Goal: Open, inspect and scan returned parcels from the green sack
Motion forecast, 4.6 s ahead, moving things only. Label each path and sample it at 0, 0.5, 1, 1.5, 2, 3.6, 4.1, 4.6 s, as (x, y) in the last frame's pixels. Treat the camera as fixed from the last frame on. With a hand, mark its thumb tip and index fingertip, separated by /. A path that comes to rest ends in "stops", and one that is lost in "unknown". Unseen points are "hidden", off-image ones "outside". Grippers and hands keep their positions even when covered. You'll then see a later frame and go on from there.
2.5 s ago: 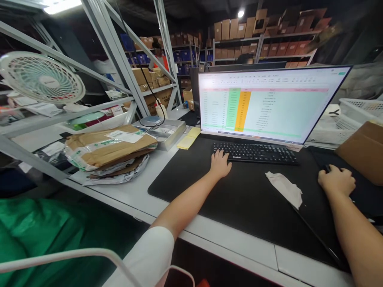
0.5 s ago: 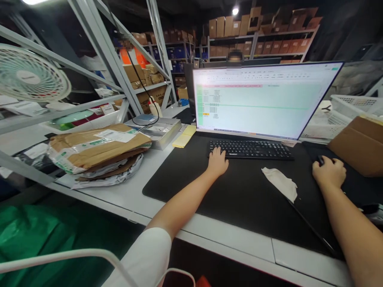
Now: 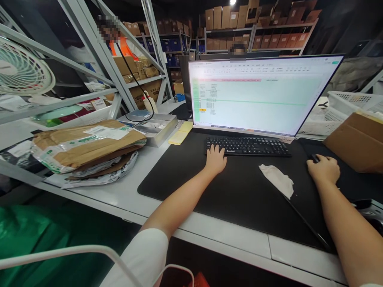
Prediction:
brown taped cardboard parcel: (90, 143) (90, 143) (90, 143) (90, 143) (90, 143) (93, 141) (132, 151) (171, 162)
left hand: (226, 157)/(224, 149) (226, 158)/(225, 149) (230, 157)/(226, 148) (229, 157)/(225, 148) (228, 158)/(226, 148) (77, 127)/(58, 129) unknown

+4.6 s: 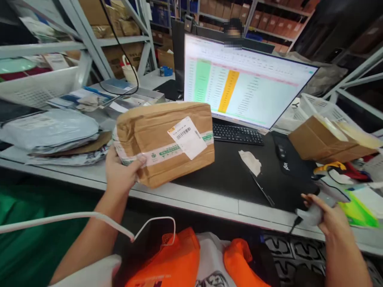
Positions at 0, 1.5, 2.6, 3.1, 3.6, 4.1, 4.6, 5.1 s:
brown taped cardboard parcel: (165, 143) hidden (195, 142) (203, 141) (198, 139) (195, 143) (178, 117) (186, 133)
thin black knife: (263, 191) (263, 191) (256, 172) (253, 157) (240, 143) (256, 129) (227, 135) (219, 127)

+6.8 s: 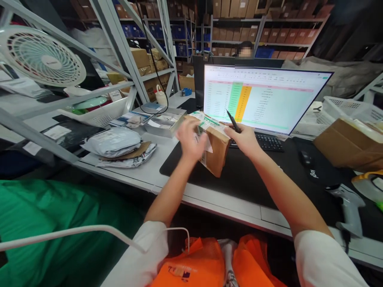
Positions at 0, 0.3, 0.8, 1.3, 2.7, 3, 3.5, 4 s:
brown taped cardboard parcel: (206, 142) (213, 140) (216, 146) (224, 145) (221, 149) (220, 149) (221, 147) (227, 147)
thin black knife: (233, 122) (239, 112) (236, 127) (227, 146) hidden hidden (289, 184) (289, 184)
left hand: (206, 127)/(197, 119) (189, 116)/(192, 118) (211, 138)/(208, 131) (212, 147)/(211, 134) (225, 128)/(230, 127) (224, 129)/(228, 130) (212, 122)/(216, 128) (226, 133)/(225, 123)
right hand: (224, 127)/(223, 127) (232, 122)/(229, 119) (240, 131)/(236, 125) (234, 149)/(233, 144) (231, 147)/(234, 131) (233, 149)/(239, 139) (236, 163)/(240, 169) (249, 148)/(251, 155)

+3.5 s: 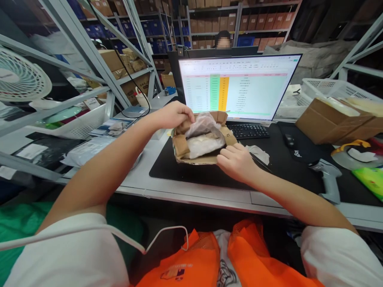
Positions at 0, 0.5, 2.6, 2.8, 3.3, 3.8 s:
brown taped cardboard parcel: (202, 142) (208, 141) (221, 166) (216, 157) (219, 155) (219, 153)
glossy beige product box: hidden hidden (209, 159) (208, 153) (216, 139) (221, 131)
left hand: (189, 118)/(195, 124) (205, 127)/(203, 117) (200, 167)/(196, 176) (181, 167)/(181, 173) (194, 161)/(188, 131) (214, 140)/(224, 105)
right hand: (217, 155)/(223, 161) (227, 139)/(231, 146) (216, 159)/(207, 152) (223, 159)/(218, 146) (231, 149)/(220, 134) (230, 141)/(217, 125)

